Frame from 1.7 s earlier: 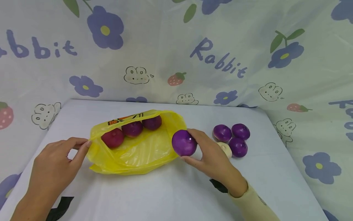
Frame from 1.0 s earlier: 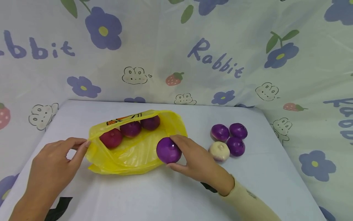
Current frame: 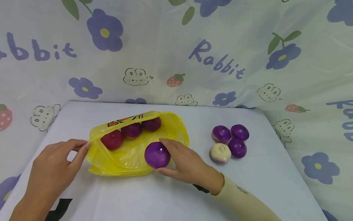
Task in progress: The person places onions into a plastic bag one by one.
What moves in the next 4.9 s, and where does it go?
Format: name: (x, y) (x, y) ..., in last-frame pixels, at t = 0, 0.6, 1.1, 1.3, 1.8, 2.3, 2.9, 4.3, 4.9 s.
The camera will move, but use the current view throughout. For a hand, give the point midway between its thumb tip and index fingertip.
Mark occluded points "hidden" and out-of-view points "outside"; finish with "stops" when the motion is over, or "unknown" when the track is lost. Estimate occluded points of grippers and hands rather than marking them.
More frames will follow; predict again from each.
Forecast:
purple onion: (157, 155) (148, 153) (143, 151) (139, 151) (133, 152) (129, 152) (127, 152) (121, 155) (120, 156)
right hand: (152, 156) (142, 154) (136, 152) (132, 152) (126, 153) (122, 154) (120, 153) (115, 157) (114, 157)

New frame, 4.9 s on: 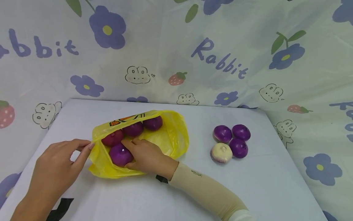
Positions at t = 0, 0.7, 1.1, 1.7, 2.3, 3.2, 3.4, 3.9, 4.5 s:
right hand: (115, 155) (118, 156) (119, 155) (124, 150) (132, 161) (167, 164) (173, 162) (190, 154) (204, 155)

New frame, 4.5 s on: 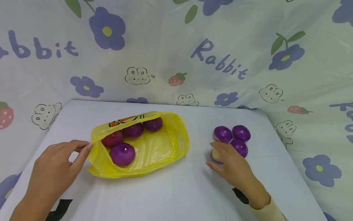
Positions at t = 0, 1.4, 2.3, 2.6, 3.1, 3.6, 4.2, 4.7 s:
white onion: (218, 154) (222, 153) (221, 153) (220, 154) (220, 155) (216, 155) (211, 155) (205, 153)
right hand: (204, 155) (217, 155) (215, 155) (215, 155) (214, 156) (211, 156) (204, 158) (197, 155)

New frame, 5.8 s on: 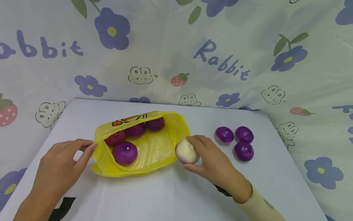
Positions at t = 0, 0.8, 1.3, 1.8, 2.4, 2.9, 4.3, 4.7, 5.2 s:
white onion: (187, 151) (177, 145) (170, 145) (162, 143) (156, 142) (149, 143) (145, 143) stops
right hand: (179, 154) (169, 147) (163, 147) (155, 144) (149, 143) (143, 144) (141, 145) (141, 145) (143, 143)

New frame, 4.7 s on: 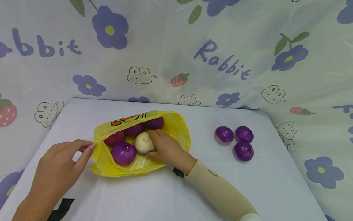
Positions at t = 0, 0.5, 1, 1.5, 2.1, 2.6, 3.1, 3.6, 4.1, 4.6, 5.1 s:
right hand: (141, 145) (143, 143) (144, 145) (146, 145) (146, 154) (164, 158) (184, 159) (200, 161) (220, 153) (235, 150) (241, 150)

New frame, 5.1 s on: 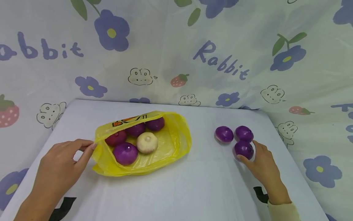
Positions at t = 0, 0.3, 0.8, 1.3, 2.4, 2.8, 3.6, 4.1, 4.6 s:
purple onion: (244, 150) (244, 150) (244, 150) (244, 150) (220, 141) (209, 137) (177, 143) (167, 144) (166, 143)
right hand: (241, 150) (240, 150) (239, 151) (239, 151) (215, 143) (203, 140) (170, 146) (160, 147) (159, 145)

